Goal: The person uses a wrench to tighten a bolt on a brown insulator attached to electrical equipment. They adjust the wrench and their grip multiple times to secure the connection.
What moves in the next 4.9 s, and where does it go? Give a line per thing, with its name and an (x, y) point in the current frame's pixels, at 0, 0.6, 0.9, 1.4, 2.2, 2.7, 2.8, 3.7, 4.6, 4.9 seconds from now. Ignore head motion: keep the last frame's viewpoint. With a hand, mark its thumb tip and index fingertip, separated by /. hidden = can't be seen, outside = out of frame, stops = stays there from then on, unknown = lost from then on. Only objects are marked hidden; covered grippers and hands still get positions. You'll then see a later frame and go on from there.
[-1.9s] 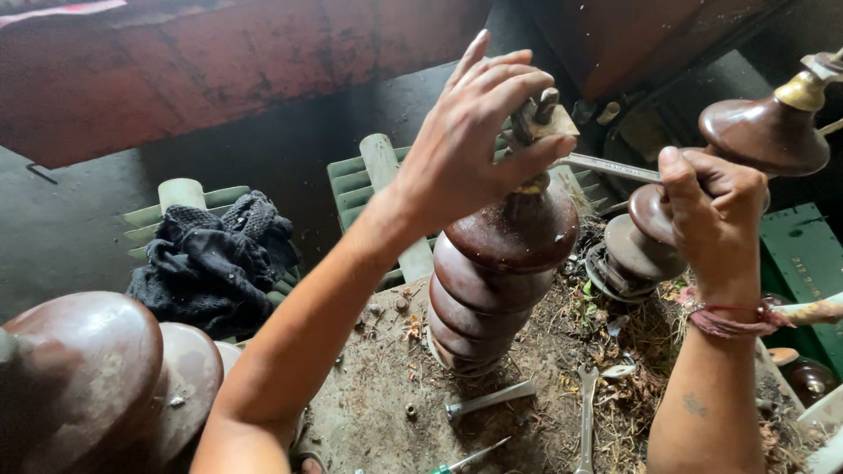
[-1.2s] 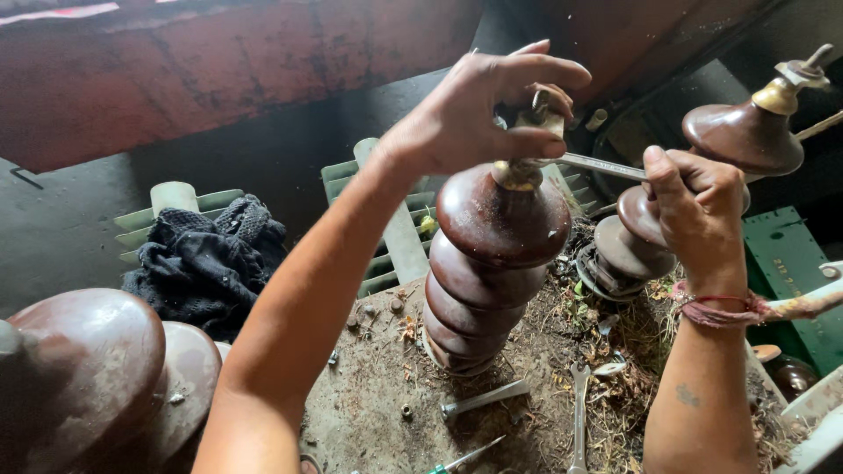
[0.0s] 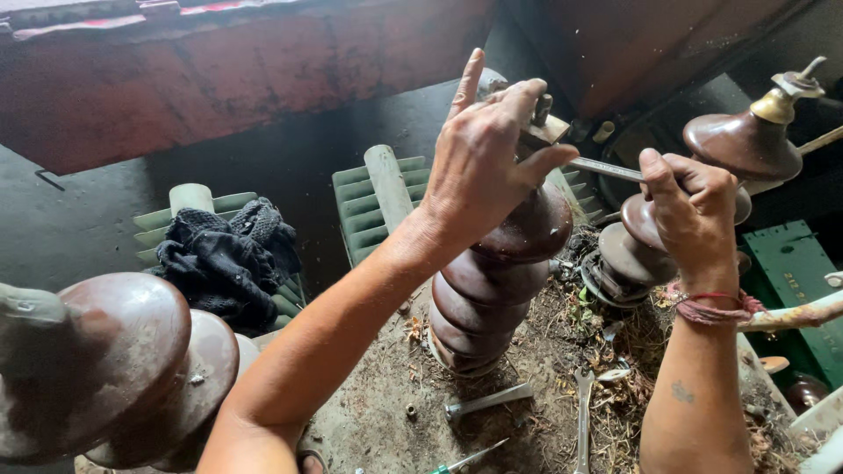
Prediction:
steel wrench: (616, 171) (613, 171) (615, 171) (614, 170) (615, 169) (626, 169) (627, 170) (631, 176) (628, 172) (621, 195)
metal terminal clamp with cable stub: (540, 121) (537, 126) (543, 125) (539, 122) (541, 125) (547, 130) (540, 127) (566, 135) (541, 135) (535, 145)
left hand: (572, 159)/(538, 81) (550, 162)/(580, 62) (555, 146)/(564, 82) (540, 157)/(581, 83) (543, 147)/(541, 77) (550, 139)/(515, 104) (542, 132)/(496, 97) (575, 28)/(575, 59) (507, 65)/(467, 109) (503, 87)/(457, 125)
right hand: (647, 154)/(650, 196) (648, 157)/(650, 201) (648, 154)/(650, 200) (646, 151)/(649, 202) (649, 153)/(649, 202) (658, 150)/(645, 188) (657, 152)/(644, 183) (660, 157)/(649, 181) (664, 152)/(656, 188) (651, 182)/(653, 202)

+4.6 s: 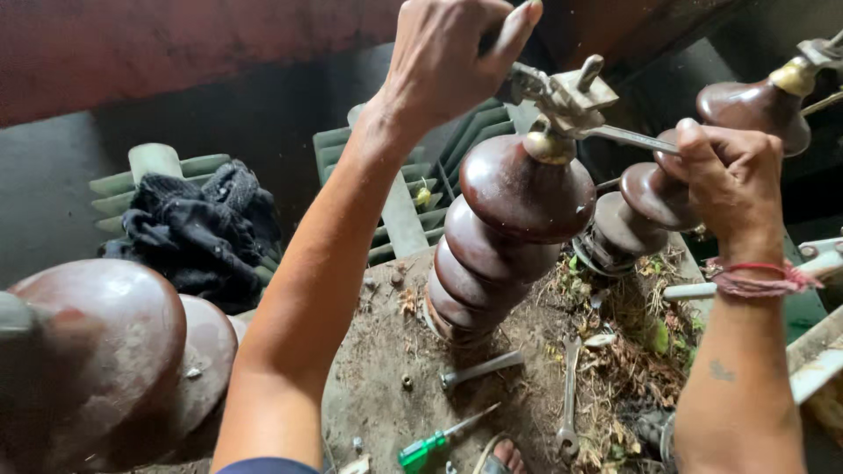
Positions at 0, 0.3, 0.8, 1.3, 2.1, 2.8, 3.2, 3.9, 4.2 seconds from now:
steel wrench: (645, 141) (633, 164) (612, 180) (598, 185) (597, 203) (611, 213) (622, 227) (621, 228) (614, 223)
metal terminal clamp with cable stub: (566, 97) (562, 108) (551, 117) (545, 125) (543, 151) (558, 122) (551, 166) (551, 129) (567, 121)
left hand: (536, 12)/(484, 64) (533, 39)/(473, 83) (529, 125)/(463, 110) (533, 143)/(460, 143) (529, 88)/(540, 75) (556, 144)/(496, 109) (517, 37)/(531, 46) (489, 2)/(494, 7) (571, 99)/(579, 34)
right hand: (689, 121)/(671, 158) (668, 152)/(663, 173) (621, 207)/(618, 214) (604, 199)/(606, 219) (608, 220)/(598, 231) (618, 231)/(614, 245) (628, 246)/(634, 262) (621, 246)/(635, 260) (615, 242)/(631, 262)

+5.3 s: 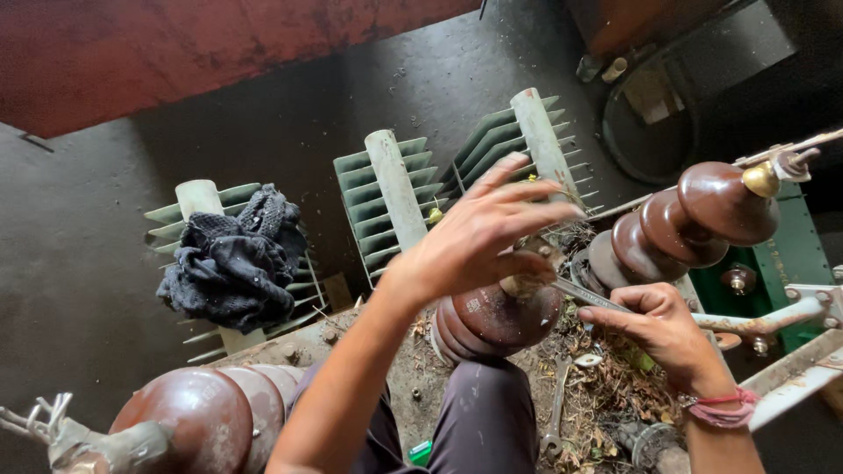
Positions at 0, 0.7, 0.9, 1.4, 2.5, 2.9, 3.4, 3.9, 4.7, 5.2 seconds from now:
left hand: (541, 291)/(569, 220) (537, 275)/(551, 205) (543, 289)/(509, 256) (554, 295)/(531, 253) (548, 287)/(555, 199) (571, 279)/(554, 216) (549, 291)/(584, 204) (522, 287)/(582, 211) (538, 282)/(563, 243) (546, 287)/(563, 239)

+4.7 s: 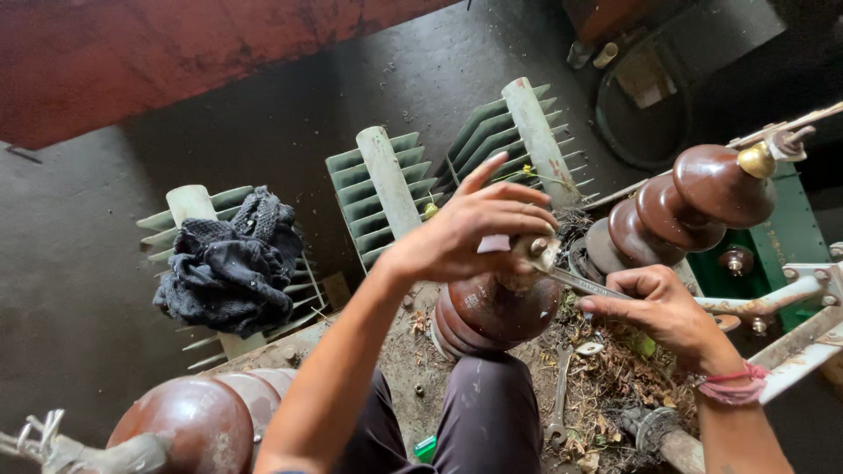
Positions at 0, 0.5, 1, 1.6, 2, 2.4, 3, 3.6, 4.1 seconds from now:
steel wrench: (590, 287) (596, 285) (591, 284) (609, 292) (645, 309) (639, 297) (630, 281) hidden hidden
metal terminal clamp with cable stub: (532, 249) (536, 249) (541, 249) (539, 272) (555, 247) (592, 251) (580, 231) (558, 251) (583, 265)
left hand: (534, 274)/(558, 233) (542, 279)/(558, 230) (531, 282)/(496, 236) (495, 369)/(488, 320) (640, 288)/(661, 280) (638, 275)/(656, 309) (655, 288)/(671, 272) (662, 303)/(671, 287) (658, 306)/(669, 286)
right hand: (587, 306)/(605, 323) (593, 302)/(610, 316) (603, 285)/(631, 251) (656, 298)/(696, 261) (475, 371)/(507, 339) (667, 315)/(680, 308) (663, 60)/(642, 74) (485, 344)/(522, 325) (688, 296)/(717, 278)

